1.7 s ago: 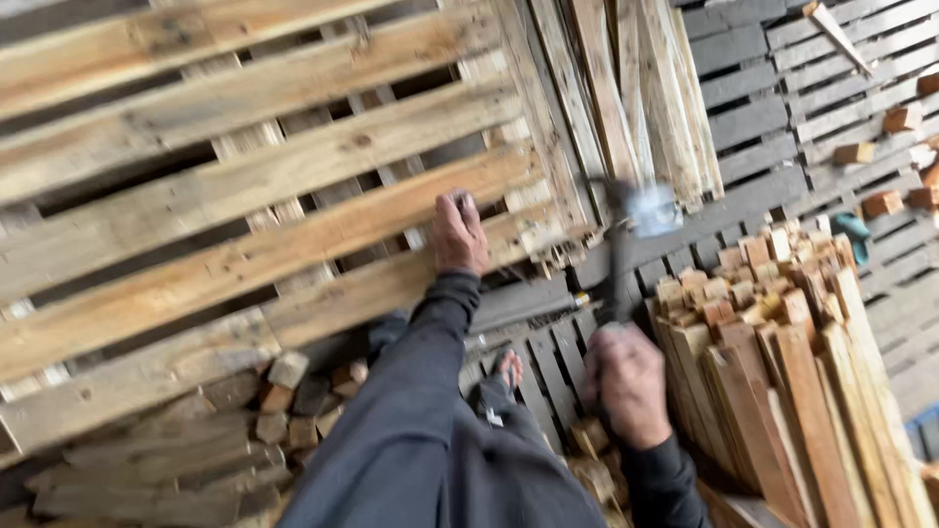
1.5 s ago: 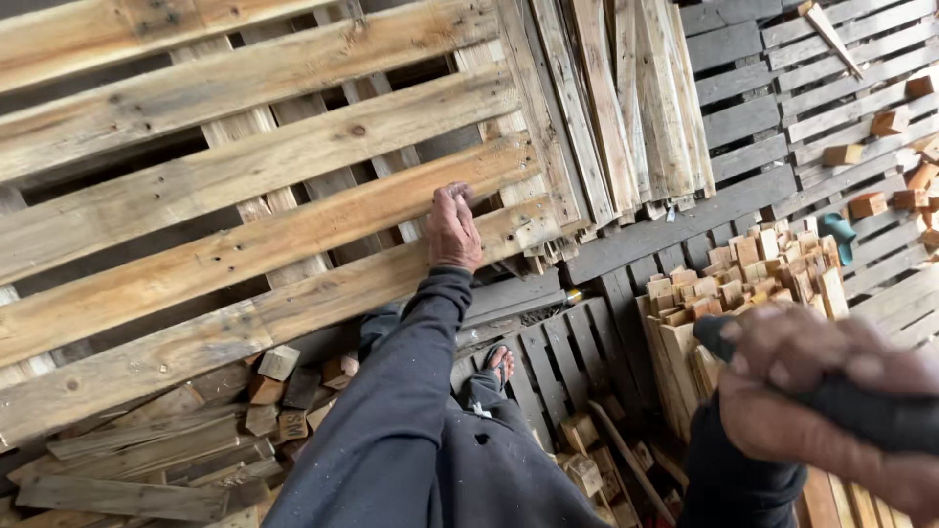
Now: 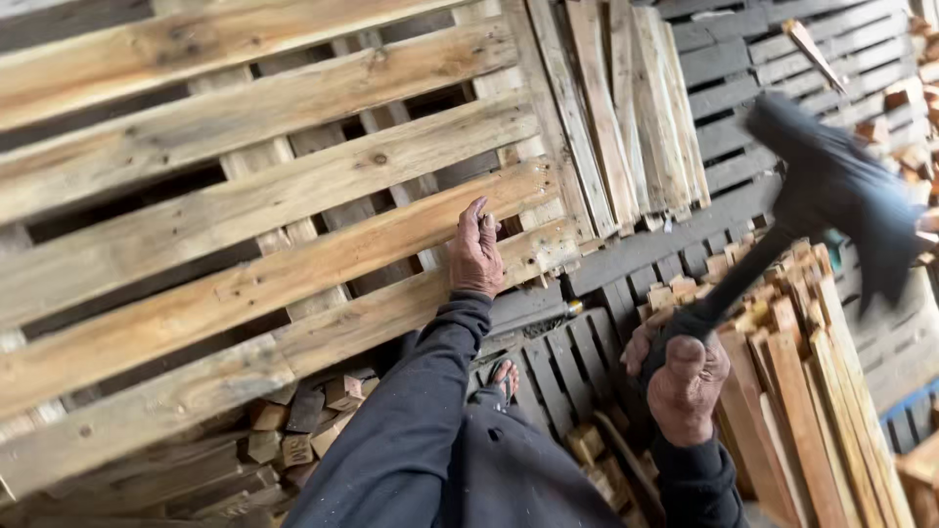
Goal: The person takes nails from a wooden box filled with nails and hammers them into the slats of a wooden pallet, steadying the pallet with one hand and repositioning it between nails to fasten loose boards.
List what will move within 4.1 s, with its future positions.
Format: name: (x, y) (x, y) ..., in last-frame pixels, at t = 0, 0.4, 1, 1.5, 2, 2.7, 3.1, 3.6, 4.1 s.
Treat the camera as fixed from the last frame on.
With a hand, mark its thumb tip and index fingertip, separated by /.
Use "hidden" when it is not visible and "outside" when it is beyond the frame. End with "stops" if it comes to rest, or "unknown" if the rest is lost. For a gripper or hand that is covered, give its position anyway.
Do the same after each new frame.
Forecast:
claw hammer: (763, 252) (578, 323) (369, 103) (192, 59) (174, 135) (108, 118) outside outside (28, 136)
left hand: (492, 215)/(484, 196) (499, 214)/(498, 209) (224, 154)/(235, 161) outside outside outside outside outside outside
right hand: (677, 355)/(650, 338) (560, 374)/(541, 398) (395, 168)/(403, 188) (228, 122)/(256, 145) (192, 181)/(225, 201) (112, 159)/(160, 178) outside/(11, 140) outside (56, 193)/(97, 208)

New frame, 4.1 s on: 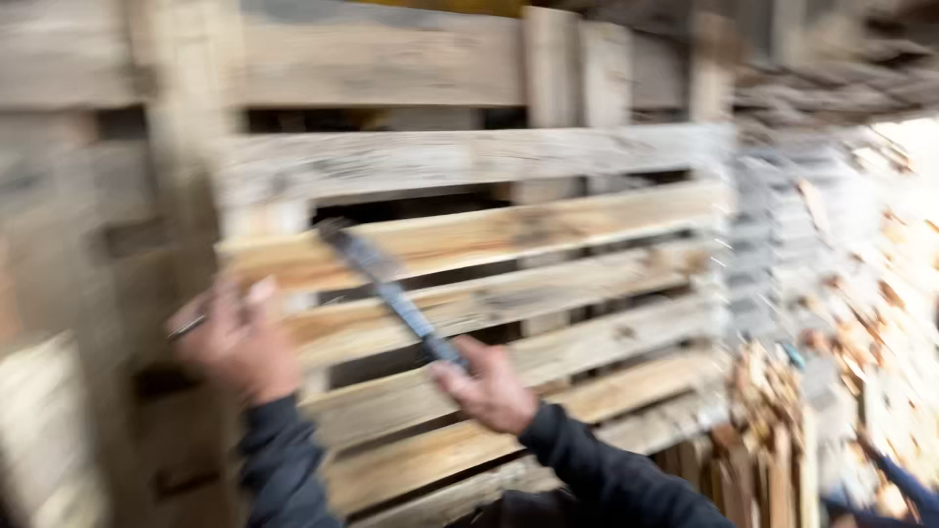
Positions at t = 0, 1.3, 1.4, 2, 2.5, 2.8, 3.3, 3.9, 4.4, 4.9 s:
claw hammer: (399, 301) (396, 280) (389, 278) (356, 251) (360, 249) (387, 239) (481, 204) (395, 258) (394, 268) (384, 268)
left hand: (260, 283)/(232, 266) (250, 252)/(243, 260) (243, 250)/(241, 258) (251, 251)/(244, 252) (241, 245)/(220, 256) (204, 246)/(213, 265) (156, 310)/(137, 295) (248, 316)/(237, 310) (230, 299)/(228, 293) (257, 235)/(254, 222)
right hand: (433, 367)/(442, 373) (417, 337)/(424, 339) (417, 331)/(423, 338) (390, 299)/(398, 312) (395, 286)/(414, 302) (616, 235)/(532, 204) (435, 276)/(398, 259) (412, 303)/(428, 305) (415, 316)/(426, 315) (410, 328)/(423, 324)

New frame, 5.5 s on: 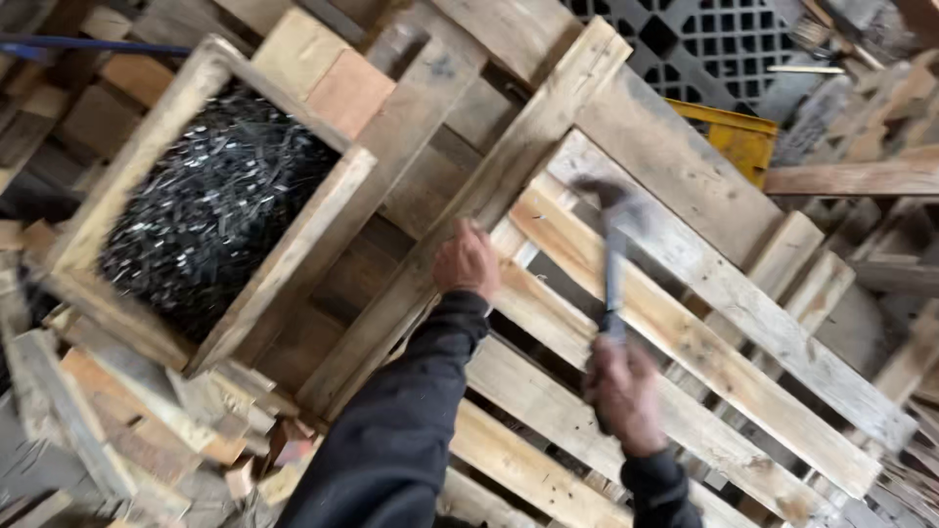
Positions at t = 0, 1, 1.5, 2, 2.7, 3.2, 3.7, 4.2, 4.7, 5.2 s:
claw hammer: (612, 279) (536, 287) (537, 294) (452, 297) (83, 450) stops
handful of nails: hidden hidden hidden hidden hidden hidden (122, 301) (138, 296) (151, 278) (151, 242)
left hand: (477, 220)/(469, 225) (477, 218)/(468, 226) (478, 218)/(470, 228) (431, 209)/(428, 204) (250, 244)/(226, 239) (158, 222)/(159, 244) (75, 281)/(100, 263) (76, 267)/(129, 261) (91, 238)/(130, 239) (87, 231)/(119, 211)
right hand: (610, 333)/(594, 354) (590, 323)/(580, 354) (584, 333)/(579, 353) (594, 300)/(603, 306) (482, 415)/(486, 373) (84, 278)/(34, 233) (101, 294)/(97, 255) (136, 294)/(131, 273) (66, 230)/(66, 221) (58, 263)/(26, 250)

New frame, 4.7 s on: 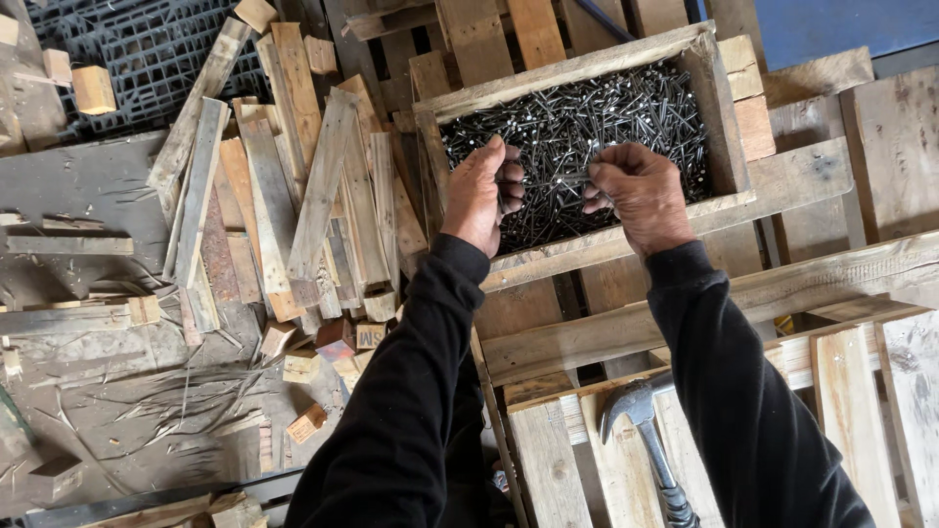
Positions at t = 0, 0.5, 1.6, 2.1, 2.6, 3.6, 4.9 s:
handful of nails: (502, 198) (531, 170) (542, 183) (518, 208) (521, 194) (525, 201) (568, 183)
left hand: (499, 136)/(514, 155) (493, 125)/(535, 129) (526, 147)/(541, 135) (477, 142)/(506, 152) (476, 159)/(509, 157) (492, 154)/(520, 165) (566, 120)/(581, 164)
right hand: (568, 138)/(568, 129) (558, 166)/(537, 135) (543, 175)/(537, 159) (620, 138)/(618, 127) (565, 162)/(594, 133) (574, 131)/(581, 139) (570, 178)/(577, 173)

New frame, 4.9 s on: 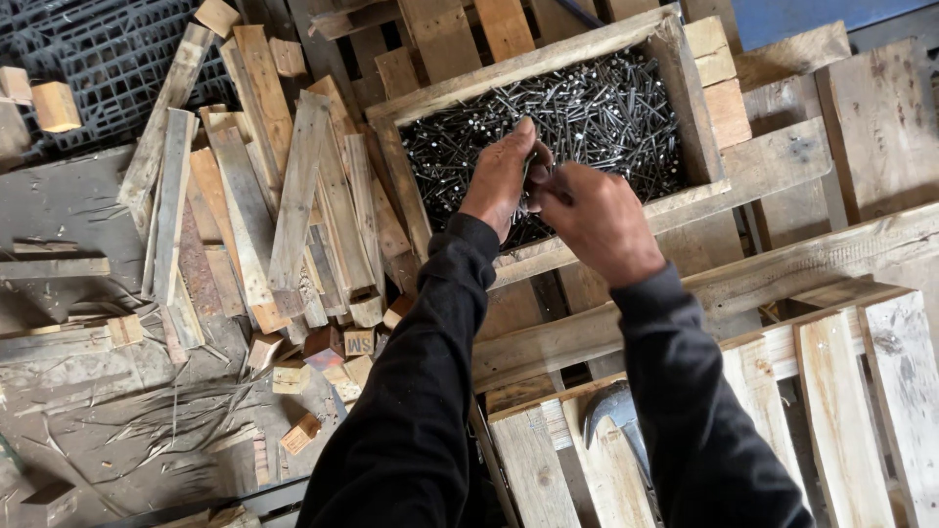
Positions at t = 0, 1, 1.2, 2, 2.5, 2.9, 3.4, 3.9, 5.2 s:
handful of nails: (531, 179) (504, 195) (504, 200) (502, 218) (516, 208) (504, 225) (516, 232) (517, 225) (637, 439)
left hand: (524, 113)/(544, 158) (464, 132)/(498, 153) (444, 133)/(479, 149) (479, 173)/(506, 187) (515, 160)/(522, 178) (500, 173)/(518, 191) (500, 186)/(515, 191) (506, 180)/(510, 184) (665, 438)/(666, 424)
right hand: (527, 175)/(535, 170) (503, 195)/(505, 203) (524, 204)/(529, 214) (573, 191)/(577, 174) (570, 185)/(569, 186) (533, 166)/(543, 158) (542, 176)/(566, 172) (620, 156)/(612, 145) (697, 427)/(678, 427)

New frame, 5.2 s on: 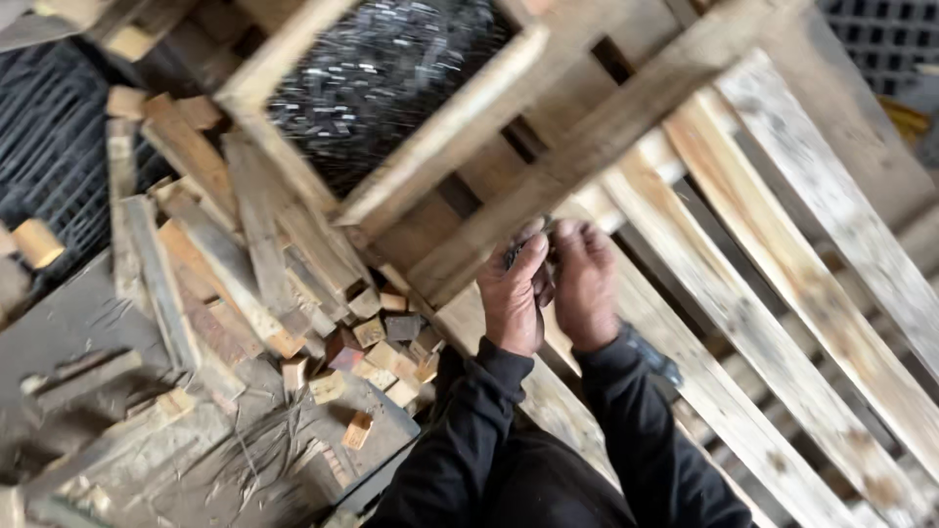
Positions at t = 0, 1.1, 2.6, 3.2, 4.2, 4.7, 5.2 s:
claw hammer: (640, 349) (629, 314) (622, 319) (534, 316) (619, 300) outside outside
handful of nails: (516, 255) (581, 189) (578, 188) (539, 203) (572, 183) (580, 175) (577, 168)
left hand: (534, 243)/(537, 234) (602, 177)/(603, 172) (601, 186)/(597, 175) (562, 212)/(558, 204) (606, 179)/(588, 180) (617, 171)/(583, 186) (604, 160)/(590, 153)
right hand: (569, 227)/(557, 236) (650, 378)/(649, 359) (673, 352)/(669, 357) (621, 372)/(616, 386) (645, 340)/(638, 344) (851, 362)/(828, 321) (915, 384)/(876, 306)

